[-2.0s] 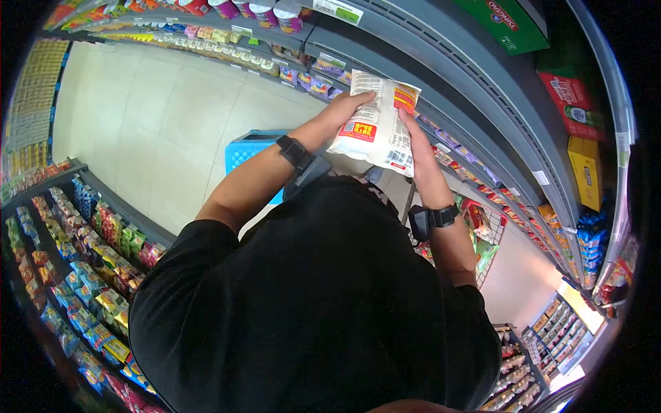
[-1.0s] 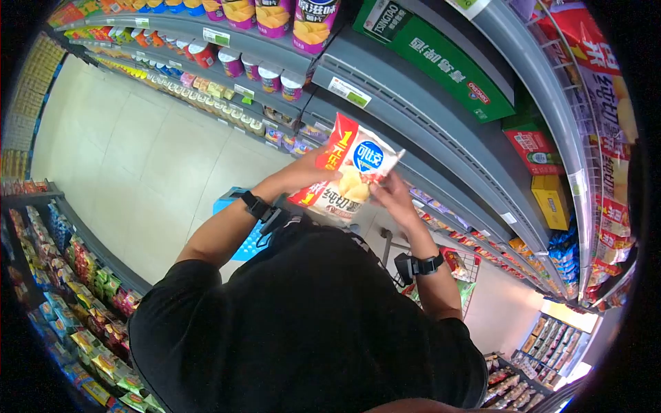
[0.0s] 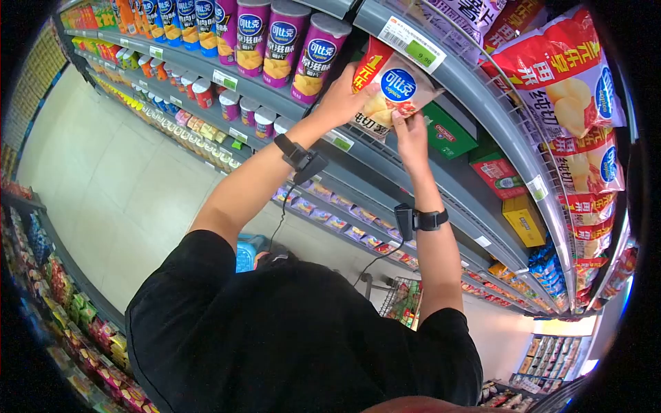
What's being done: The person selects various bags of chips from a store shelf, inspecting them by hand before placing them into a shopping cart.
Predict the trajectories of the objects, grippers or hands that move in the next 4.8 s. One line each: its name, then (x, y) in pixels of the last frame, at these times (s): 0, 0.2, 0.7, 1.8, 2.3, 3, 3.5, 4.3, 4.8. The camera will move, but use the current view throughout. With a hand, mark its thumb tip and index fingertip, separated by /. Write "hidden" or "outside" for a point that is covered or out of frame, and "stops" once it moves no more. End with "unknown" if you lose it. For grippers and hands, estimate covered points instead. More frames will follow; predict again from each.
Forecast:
white and red chip bag: (393, 93) (386, 91) (380, 89) (367, 104) stops
green chip bag: hidden hidden hidden hidden hidden (444, 319) (359, 247) (279, 225) (337, 226)
left hand: (378, 87)/(365, 66) (368, 75)/(359, 68) (364, 85)/(348, 63) (365, 269)/(367, 267) (372, 301)/(375, 299) (371, 292)/(375, 290) (348, 236)/(357, 240) (269, 233)/(262, 209) (315, 233)/(306, 208)
right hand: (396, 109)/(401, 100) (381, 115)/(390, 106) (379, 128)/(399, 111) (423, 324)/(423, 321) (420, 310)/(416, 307) (455, 323)/(453, 325) (379, 280)/(382, 282) (287, 232)/(290, 210) (339, 230)/(346, 215)

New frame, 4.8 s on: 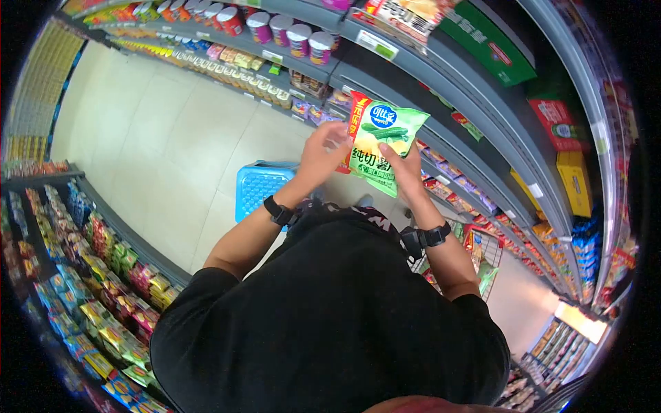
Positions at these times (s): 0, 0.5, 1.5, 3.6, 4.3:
green chip bag: (380, 142) (424, 197) (442, 205) hidden hidden
left hand: (355, 149)/(344, 121) (435, 212)/(429, 187) (448, 211)/(434, 189) (341, 61)/(342, 53) unknown
right hand: (382, 146)/(391, 131) (461, 211)/(457, 193) (466, 218)/(464, 204) (418, 88)/(412, 82) (380, 120)/(379, 117)

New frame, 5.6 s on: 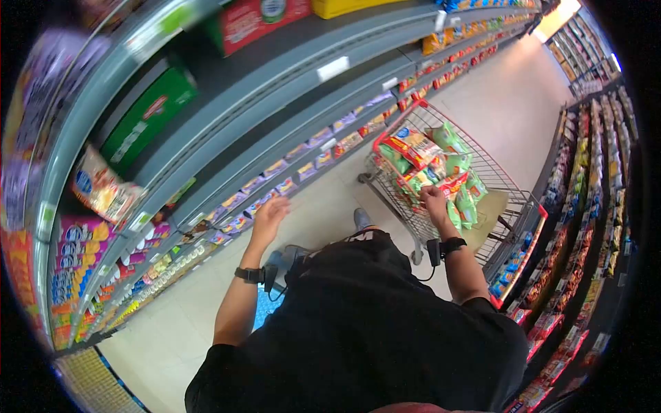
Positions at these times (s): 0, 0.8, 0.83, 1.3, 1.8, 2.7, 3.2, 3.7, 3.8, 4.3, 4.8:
green chip bag: (448, 138) (447, 140) (448, 140) (443, 142) (284, 328) (279, 326) (309, 296) (320, 251) (326, 242) (332, 216) (312, 203)
left hand: (284, 209)/(286, 202) (339, 232)/(337, 226) (339, 235)/(337, 229) (316, 294)/(314, 286) (264, 335)/(274, 312) (287, 327)/(264, 319) (297, 313)/(277, 291) (321, 268)/(291, 258) (325, 259)/(295, 249) (320, 230)/(300, 223) (327, 217)/(288, 208)
right hand: (421, 192)/(421, 191) (459, 152)/(467, 147) (461, 151)/(470, 145) (448, 148)/(446, 144) (331, 306)/(328, 306) (301, 327)/(289, 295) (323, 287)/(307, 274) (338, 250)/(323, 227) (342, 240)/(327, 223) (342, 200)/(330, 203) (335, 210)/(320, 190)

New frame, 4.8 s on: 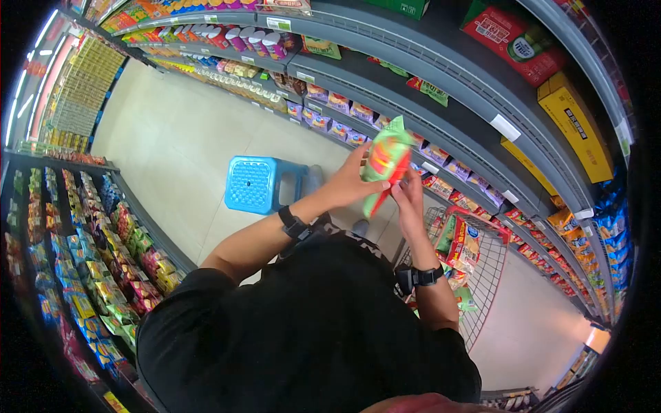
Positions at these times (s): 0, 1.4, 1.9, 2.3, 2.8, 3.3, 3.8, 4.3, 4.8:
green chip bag: (387, 163) hidden hidden hidden (357, 62) stops
white and red chip bag: (463, 245) (463, 245) (463, 245) (463, 245) (466, 245) (437, 175) (250, 133) (255, 133) (310, 163)
left hand: (382, 182)/(372, 142) (342, 55)/(344, 51) (341, 47)/(341, 49) (364, 107)/(368, 110) (345, 163)/(351, 168) (292, 166)/(304, 170) (208, 132)/(234, 123) (224, 126)/(237, 114) (297, 155)/(301, 130)
right hand: (391, 187)/(402, 166) (351, 67)/(361, 70) (432, 191)/(430, 192) (460, 259)/(457, 264) (462, 254)/(463, 255) (429, 197)/(438, 190) (244, 181)/(250, 166) (279, 148)/(282, 138) (306, 166)/(325, 145)

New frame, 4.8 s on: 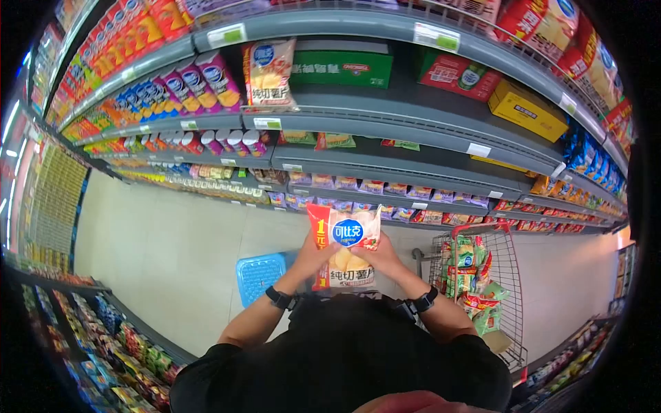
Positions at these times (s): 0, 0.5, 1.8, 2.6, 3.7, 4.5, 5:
white and red chip bag: (346, 246) (390, 226) (417, 194) (401, 171) (327, 74) (330, 83) (329, 85)
left hand: (340, 244)/(332, 221) (392, 218)/(383, 200) (419, 191)/(410, 173) (378, 185)/(356, 161) (312, 80)/(289, 53) (310, 90)/(315, 75) (332, 103)/(353, 89)
right hand: (352, 250)/(357, 226) (404, 232)/(400, 213) (437, 203)/(427, 189) (409, 181)/(408, 169) (337, 79)/(353, 59) (347, 78)/(353, 69) (446, 223)/(445, 222)

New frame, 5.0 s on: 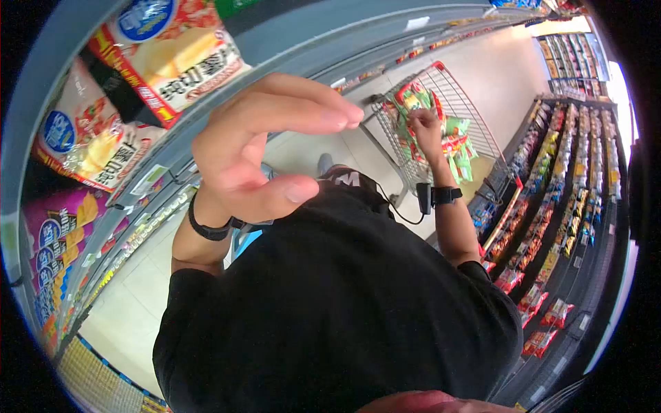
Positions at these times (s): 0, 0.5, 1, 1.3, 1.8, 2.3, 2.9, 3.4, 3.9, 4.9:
green chip bag: hidden hidden hidden hidden (437, 114) (456, 109) (442, 149) (421, 149) (426, 122) (455, 110)
left hand: (313, 196)/(337, 122) (548, 241)/(553, 221) (575, 219)/(574, 198) (573, 219)/(576, 194) (570, 241)/(577, 202) (464, 113)/(454, 89) (433, 151)/(413, 130) (431, 165)/(395, 138) (432, 136)/(405, 107) (451, 126)/(433, 91)
right hand: (413, 118)/(410, 115) (447, 141)/(447, 141) (416, 133)/(415, 126) (418, 134)/(417, 130) (436, 123)/(436, 123) (476, 115)/(477, 115) (445, 166)/(449, 165) (431, 143)/(413, 124) (440, 121)/(423, 108) (473, 118)/(473, 90)

